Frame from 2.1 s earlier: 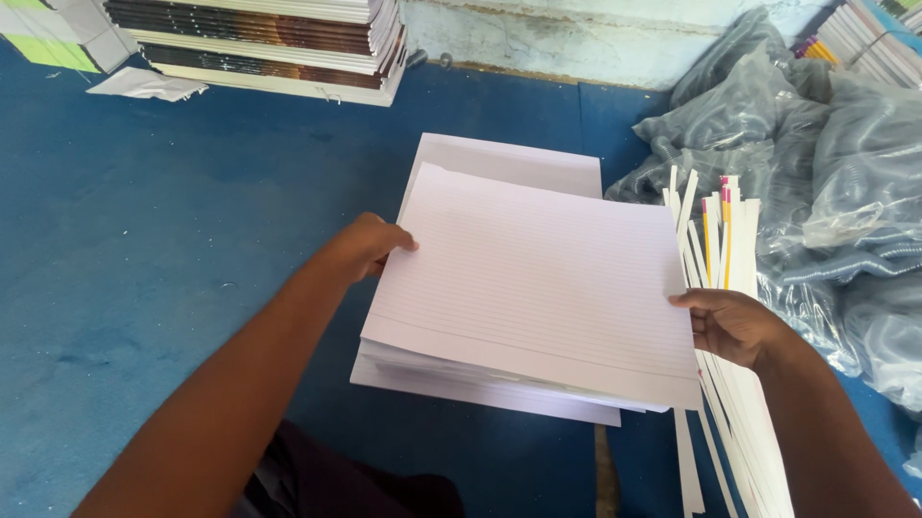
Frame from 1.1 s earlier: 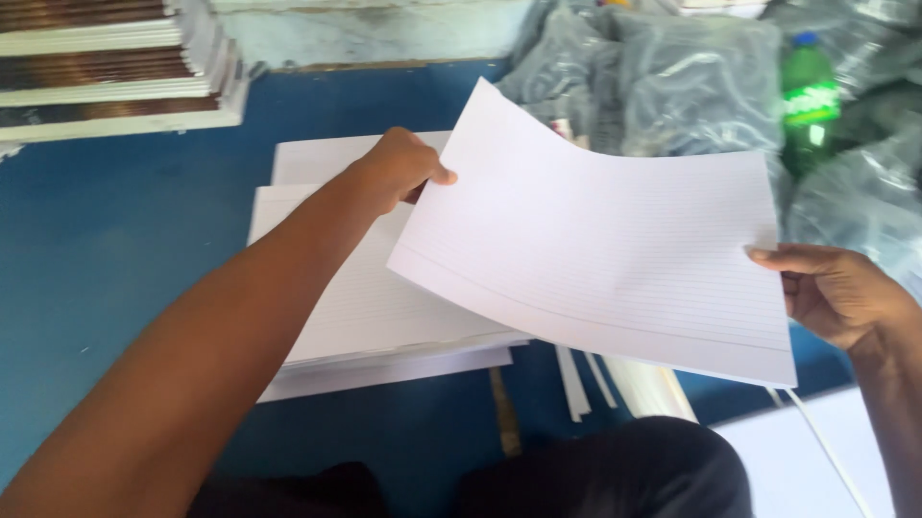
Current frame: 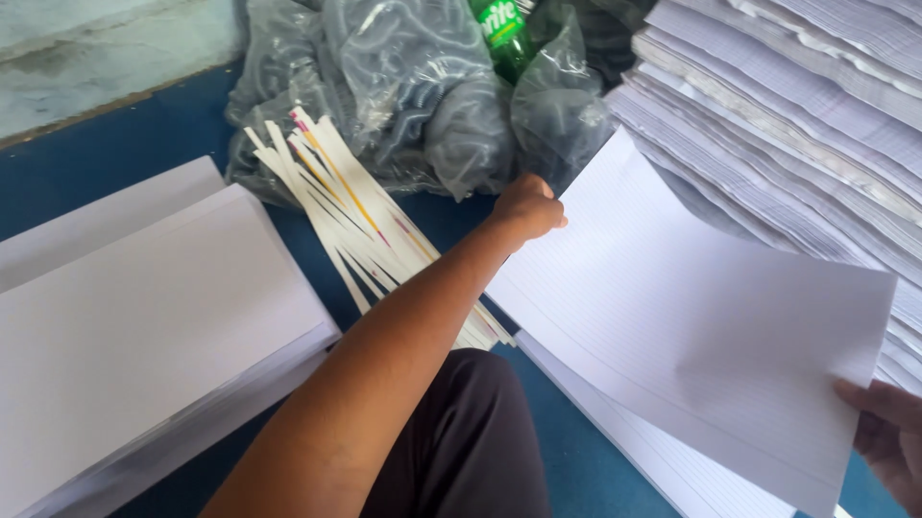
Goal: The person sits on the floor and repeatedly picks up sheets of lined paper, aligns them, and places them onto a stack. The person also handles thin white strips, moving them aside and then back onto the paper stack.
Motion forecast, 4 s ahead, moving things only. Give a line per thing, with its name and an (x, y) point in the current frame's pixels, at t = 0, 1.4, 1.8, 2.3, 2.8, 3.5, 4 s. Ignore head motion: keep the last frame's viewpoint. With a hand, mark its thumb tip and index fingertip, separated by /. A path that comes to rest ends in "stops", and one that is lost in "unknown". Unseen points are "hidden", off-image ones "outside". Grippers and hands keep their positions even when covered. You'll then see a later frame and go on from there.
bundle of lined paper sheets: (691, 331) (727, 378) (726, 379) (720, 386) (710, 386) stops
left hand: (562, 221)/(549, 214) (603, 273)/(591, 255) (608, 277)/(599, 259) (605, 281)/(594, 262) (602, 281)/(592, 264) (594, 284)/(590, 276) (587, 293)/(577, 282)
right hand: (846, 384)/(830, 386) (863, 462)/(852, 467) (862, 469)/(857, 473) (852, 480)/(852, 493) (834, 483)/(838, 497) (827, 481)/(829, 497) (834, 485)/(827, 495)

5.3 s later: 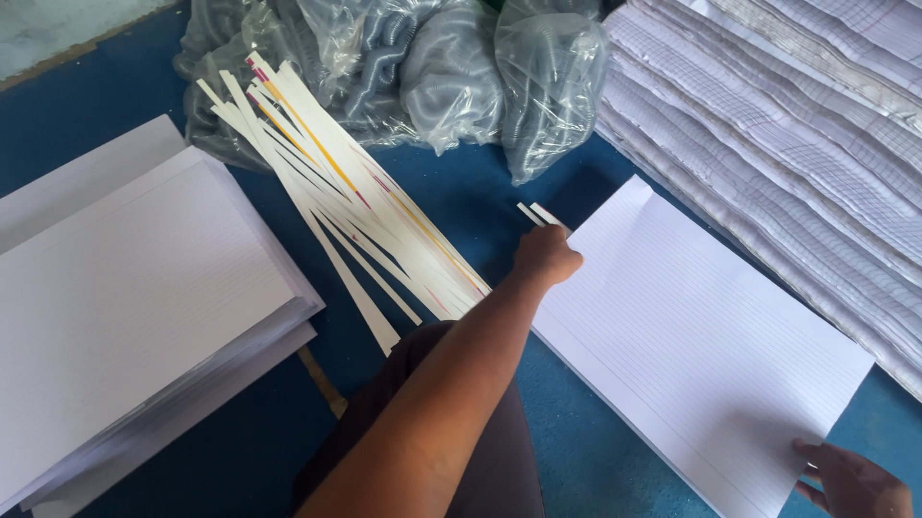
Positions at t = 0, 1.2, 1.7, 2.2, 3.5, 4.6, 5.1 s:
bundle of lined paper sheets: (694, 345) (693, 348) (670, 335) stops
thin white paper strip: hidden hidden hidden hidden hidden (397, 227) (385, 199)
left hand: (570, 260)/(564, 254) (574, 267)/(557, 250) (453, 191)/(438, 169) (217, 256)/(207, 238) (207, 286)/(204, 275) (205, 286)/(203, 276) (214, 277)/(212, 269)
right hand: (805, 446)/(820, 463) (792, 473)/(783, 452) (744, 338)/(779, 334) (497, 209)/(525, 183) (346, 246)/(372, 242) (398, 229)/(415, 223) (386, 203)/(400, 212)

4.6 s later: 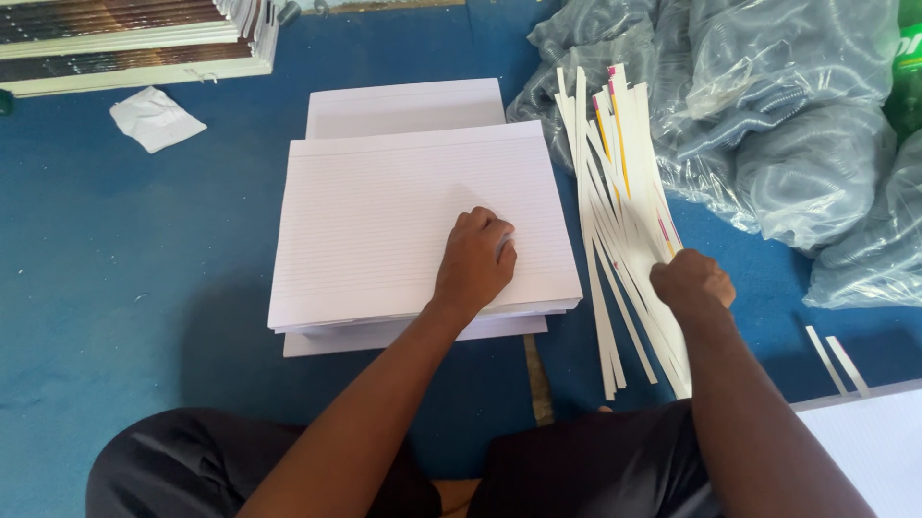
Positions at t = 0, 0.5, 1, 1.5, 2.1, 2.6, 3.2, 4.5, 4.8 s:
thin white paper strip: (660, 269) (691, 246) (736, 275) (851, 340) outside outside outside outside outside
left hand: (509, 243)/(509, 233) (516, 238)/(516, 230) (727, 240)/(719, 260) (810, 286)/(802, 287) (874, 349)/(861, 347) (867, 363)/(847, 360) (855, 366)/(837, 363) (851, 337)/(809, 319) (880, 351)/(842, 328)
right hand: (665, 272)/(679, 274) (694, 251)/(697, 265) (748, 273)/(750, 296) (917, 404)/(902, 414) outside outside outside outside outside

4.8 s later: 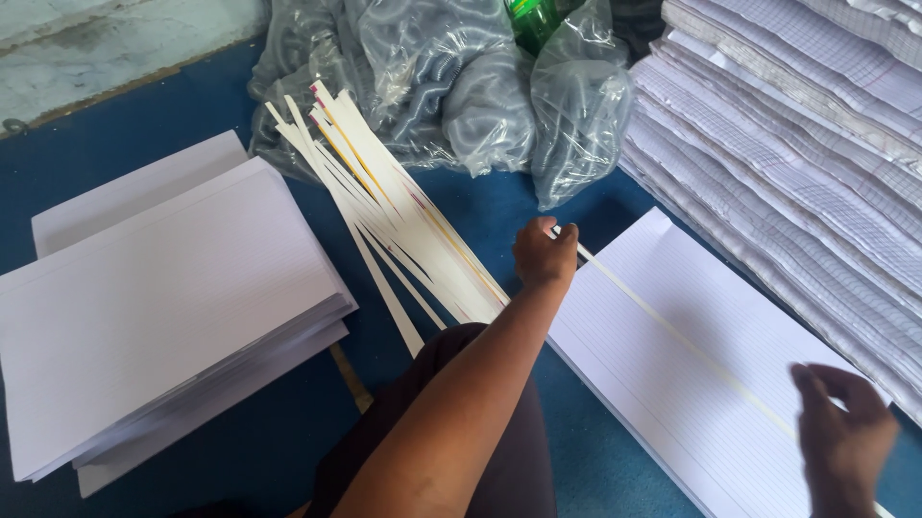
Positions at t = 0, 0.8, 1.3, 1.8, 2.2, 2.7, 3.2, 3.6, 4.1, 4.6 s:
bundle of lined paper sheets: (166, 305) (166, 305) (166, 305) (169, 297) (165, 298) (155, 297) (156, 300) (157, 299) (155, 301) (253, 233)
left hand: (572, 228)/(552, 223) (378, 249)/(371, 232) (332, 311)/(319, 274) (328, 301)/(316, 280) (308, 280)/(306, 281) (300, 281)/(304, 279) (288, 282)/(299, 272) (282, 259)/(295, 245) (260, 236)/(289, 238) (185, 239)/(255, 234)
right hand: (797, 373)/(808, 378) (464, 218)/(470, 210) (345, 260)/(357, 277) (356, 266)/(355, 278) (358, 258)/(354, 260) (326, 256)/(329, 283) (314, 277)/(329, 307) (316, 279)/(349, 286) (303, 272)/(318, 272) (290, 308)/(307, 308)

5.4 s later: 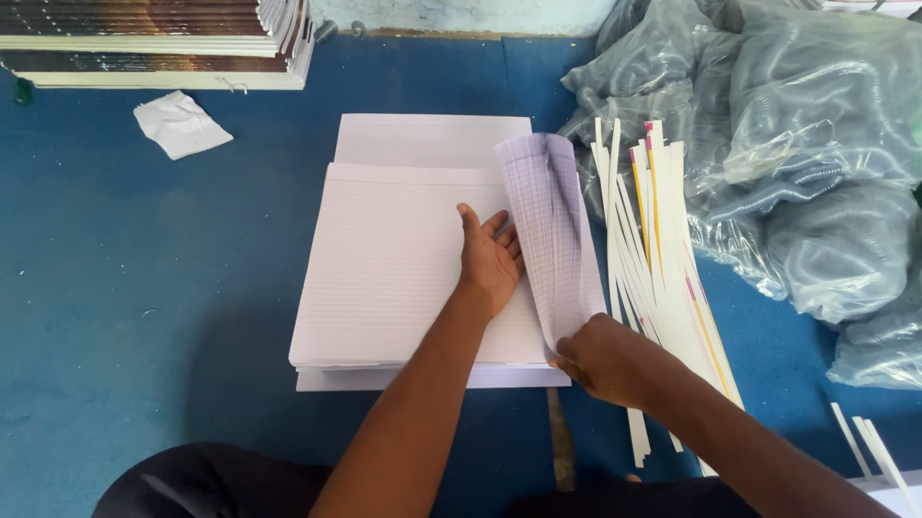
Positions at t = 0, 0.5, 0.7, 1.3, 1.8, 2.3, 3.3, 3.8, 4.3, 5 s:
left hand: (460, 206)/(508, 216) (451, 205)/(498, 211) (437, 216)/(489, 213) (431, 220)/(488, 213) (489, 205)/(503, 202) (523, 218)/(497, 208) (516, 217)/(520, 205) (531, 222)/(521, 205) (521, 230)/(495, 192) (513, 214)/(525, 208)
right hand: (550, 368)/(578, 372) (555, 371)/(574, 369) (559, 376)/(575, 372) (561, 377)/(572, 368) (562, 369)/(573, 366) (564, 368)/(570, 361) (563, 367)/(568, 360) (564, 368)/(571, 361) (563, 368)/(565, 359) (564, 363)/(574, 362)

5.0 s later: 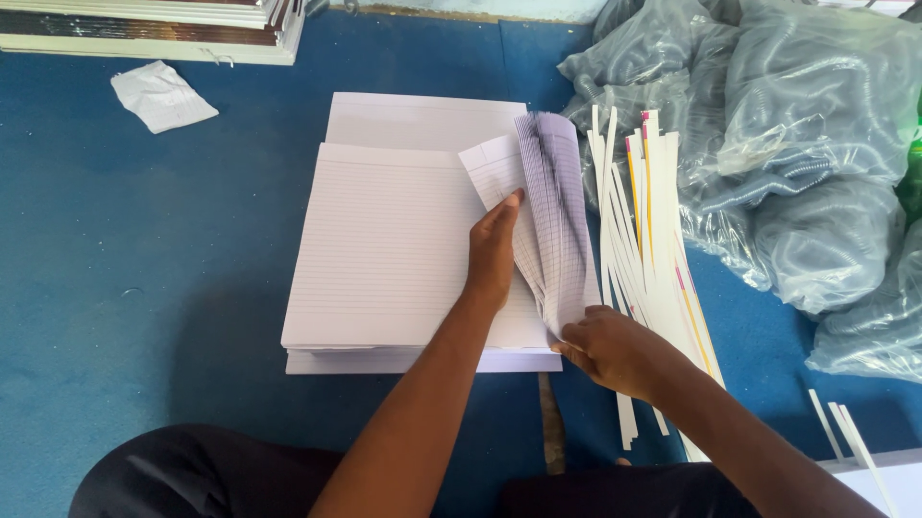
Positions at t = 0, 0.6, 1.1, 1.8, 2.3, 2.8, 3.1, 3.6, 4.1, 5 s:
left hand: (514, 201)/(523, 196) (542, 210)/(526, 194) (533, 210)/(527, 193) (541, 212)/(528, 196) (541, 213)/(529, 193) (524, 225)/(526, 192) (545, 216)/(530, 197) (538, 216)/(525, 187) (547, 218)/(531, 196) (533, 222)/(534, 192)

